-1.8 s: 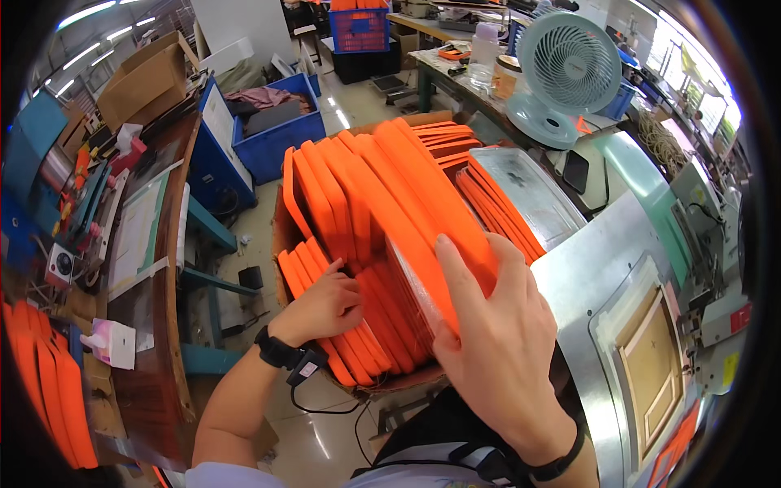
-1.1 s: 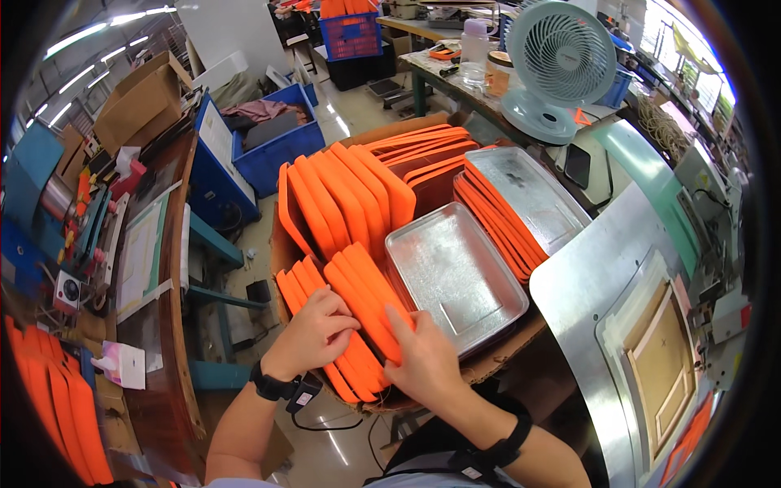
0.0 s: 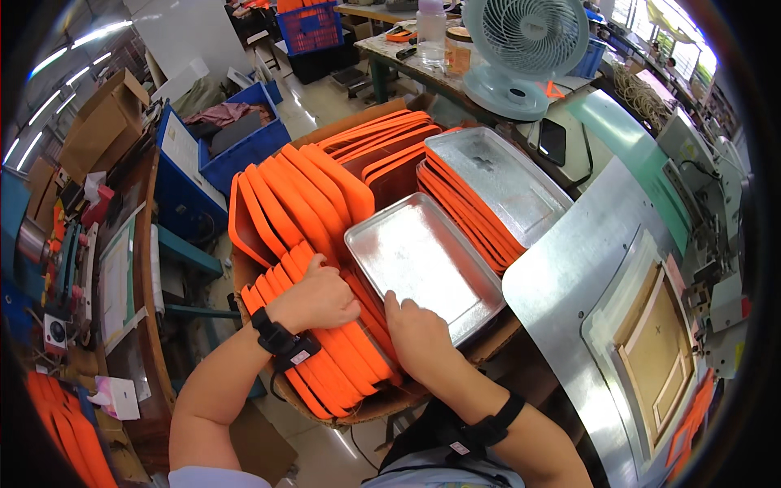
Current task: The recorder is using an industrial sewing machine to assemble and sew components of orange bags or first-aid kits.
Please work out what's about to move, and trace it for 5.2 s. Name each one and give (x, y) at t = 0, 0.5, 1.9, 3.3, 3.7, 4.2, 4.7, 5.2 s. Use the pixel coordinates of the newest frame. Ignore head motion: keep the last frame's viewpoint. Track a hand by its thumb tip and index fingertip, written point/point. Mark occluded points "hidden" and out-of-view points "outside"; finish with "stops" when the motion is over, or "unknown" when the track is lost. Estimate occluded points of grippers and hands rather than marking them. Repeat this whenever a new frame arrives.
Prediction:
orange first-aid case shell with silver lining: (423, 264) (426, 269) (397, 276) (359, 314) (363, 319) (374, 327) stops
left hand: (350, 304)/(331, 311) (351, 305)/(334, 311) (341, 310)/(327, 315) (337, 258)/(332, 227) (339, 269)/(338, 251) (353, 268)/(338, 271) (355, 279)/(330, 286) (356, 281)/(343, 283)
right hand: (399, 328)/(389, 293) (394, 330)/(402, 313) (423, 305)/(434, 254) (362, 362)/(375, 301) (360, 373)/(373, 306) (411, 347)/(420, 341) (416, 366)/(417, 355) (440, 365)/(438, 360)

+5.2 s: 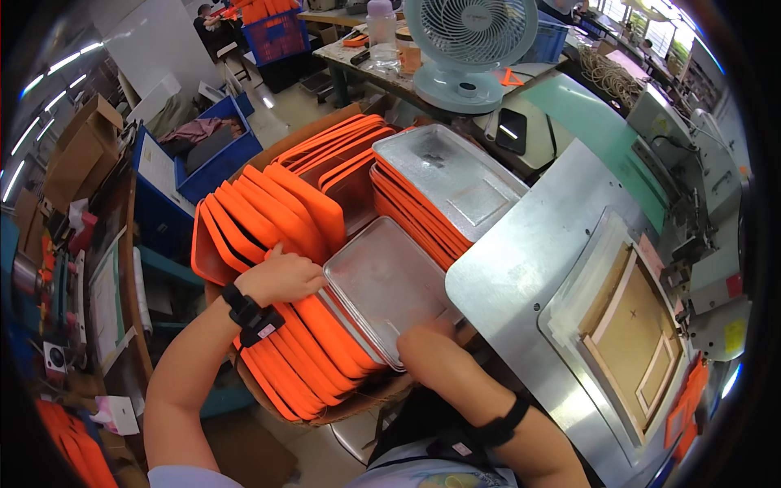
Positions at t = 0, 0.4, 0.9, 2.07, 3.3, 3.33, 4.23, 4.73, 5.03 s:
orange-framed clear label window: hidden (677, 416) (677, 416) (673, 421) (648, 379) (648, 379) (645, 383) (645, 378) (648, 376)
left hand: (322, 286)/(312, 288) (417, 332)/(452, 304) (410, 297)/(406, 277) (624, 376)/(626, 373) (612, 417)/(639, 381) (612, 416)/(639, 380) (624, 385)/(642, 372) (622, 389)/(647, 361) (620, 392)/(647, 376)
right hand: (412, 361)/(411, 357) (468, 435)/(464, 418) (628, 486)/(625, 476) (671, 436)/(679, 432) (641, 398)/(658, 374) (640, 398)/(658, 373) (636, 396)/(655, 368) (628, 406)/(654, 369) (632, 404)/(653, 371)

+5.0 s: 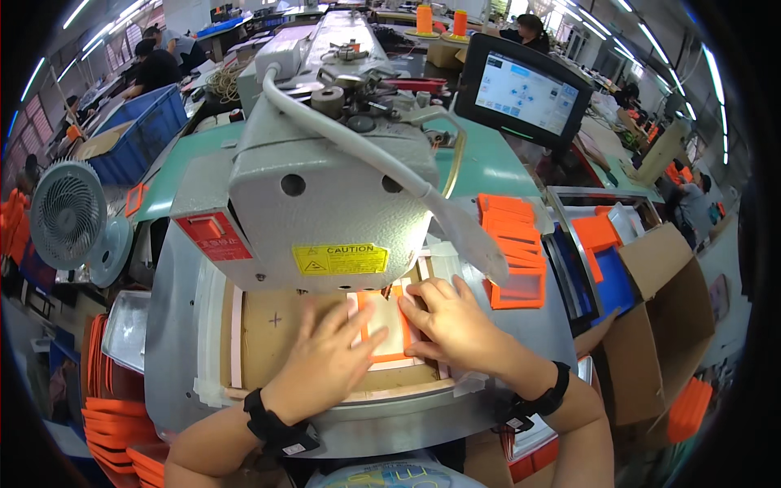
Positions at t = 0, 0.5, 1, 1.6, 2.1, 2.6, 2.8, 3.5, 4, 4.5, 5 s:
orange first-aid case shell with silver lining: (535, 437) (535, 437) (552, 400) (630, 400) (501, 486) (341, 356) (332, 324) (333, 329) (336, 327) (343, 328) (340, 333)
left hand: (368, 364)/(383, 327) (381, 369)/(407, 342) (366, 370)/(385, 341) (367, 384)/(388, 367) outside/(396, 476) (249, 393)/(262, 382) (254, 366)/(264, 350) (283, 394)/(291, 377) (284, 399)/(299, 384) (310, 377)/(320, 325) (310, 383)/(339, 314)
right hand: (412, 350)/(403, 304) (434, 341)/(414, 318) (517, 431)/(528, 426) (633, 437)/(633, 432) (594, 477)/(590, 470) (462, 380)/(461, 369) (453, 350)/(450, 340) (442, 367)/(428, 348) (436, 362)/(425, 291) (441, 362)/(429, 291) (405, 323)/(393, 287)

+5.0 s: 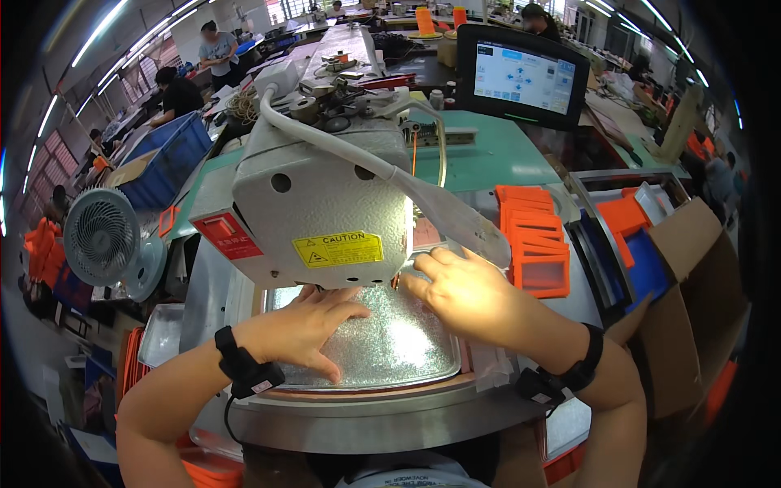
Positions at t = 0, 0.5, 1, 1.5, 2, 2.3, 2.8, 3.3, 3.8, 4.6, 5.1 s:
orange first-aid case shell with silver lining: (366, 332) (365, 336) (369, 331) (373, 322) (370, 326) (368, 326) (362, 333) (359, 333) (359, 331) (328, 332) (335, 310)
left hand: (337, 382)/(364, 314) (335, 381)/(363, 313) (333, 382)/(363, 314) (322, 387)/(348, 322) (335, 397)/(348, 317) (353, 393)/(363, 318) (373, 393)/(389, 340) (370, 395)/(388, 341) (369, 394)/(389, 340) (333, 397)/(354, 344) (328, 363)/(351, 313)
right hand: (428, 319)/(415, 284) (399, 278)/(388, 271) (432, 276)/(403, 257) (464, 292)/(432, 286) (448, 351)/(442, 291) (460, 352)/(447, 286) (466, 350)/(449, 279) (465, 354)/(449, 282) (464, 355)/(447, 285) (427, 360)/(416, 291) (416, 327)/(416, 282)

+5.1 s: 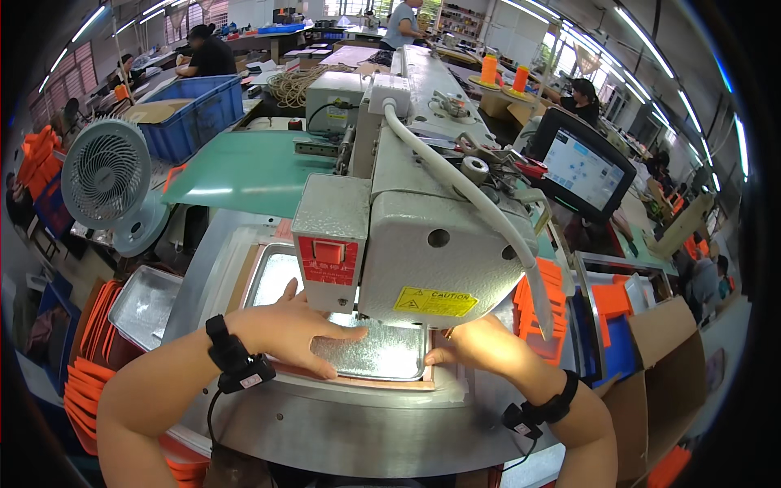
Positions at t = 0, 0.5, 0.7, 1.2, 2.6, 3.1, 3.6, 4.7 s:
orange first-aid case shell with silver lining: (348, 332) (365, 332) (372, 332) (380, 334) (339, 359) (319, 373) (232, 353) (259, 305)
left hand: (332, 382)/(360, 337) (348, 351)/(357, 310) (358, 348)/(356, 316) (377, 347)/(373, 319) (239, 367)/(230, 327) (250, 471)/(203, 351) (202, 415)/(176, 379) (218, 368)/(214, 337)
right hand: (424, 364)/(431, 323) (434, 325)/(430, 275) (438, 335)/(436, 271) (454, 336)/(455, 283) (424, 358)/(429, 334) (399, 352)/(399, 342) (367, 377)/(363, 362) (453, 337)/(450, 340)

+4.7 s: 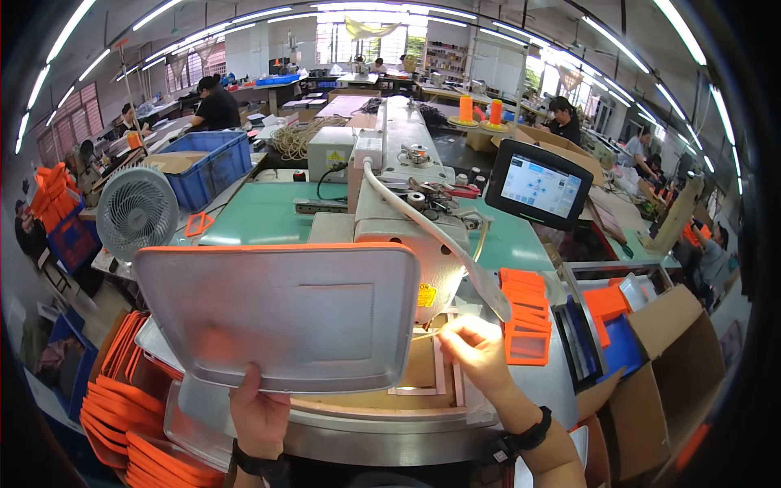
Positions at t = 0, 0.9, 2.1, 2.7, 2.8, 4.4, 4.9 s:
orange-framed clear label window: hidden (179, 340) (178, 429) (188, 451) (189, 451) hidden hidden
orange first-aid case shell with silver lining: (281, 317) (175, 325) (162, 387) (159, 400) (159, 401) (187, 414) (200, 420)
left hand: (245, 367)/(243, 343) (215, 348)/(249, 335) (213, 349)/(232, 310) (187, 346)/(198, 306) (185, 345)/(197, 306) (149, 421)/(154, 424) (176, 429)/(172, 445)
right hand: (439, 336)/(438, 340) (499, 438)/outside outside outside outside (504, 376)/(513, 396) (508, 376)/(512, 399)

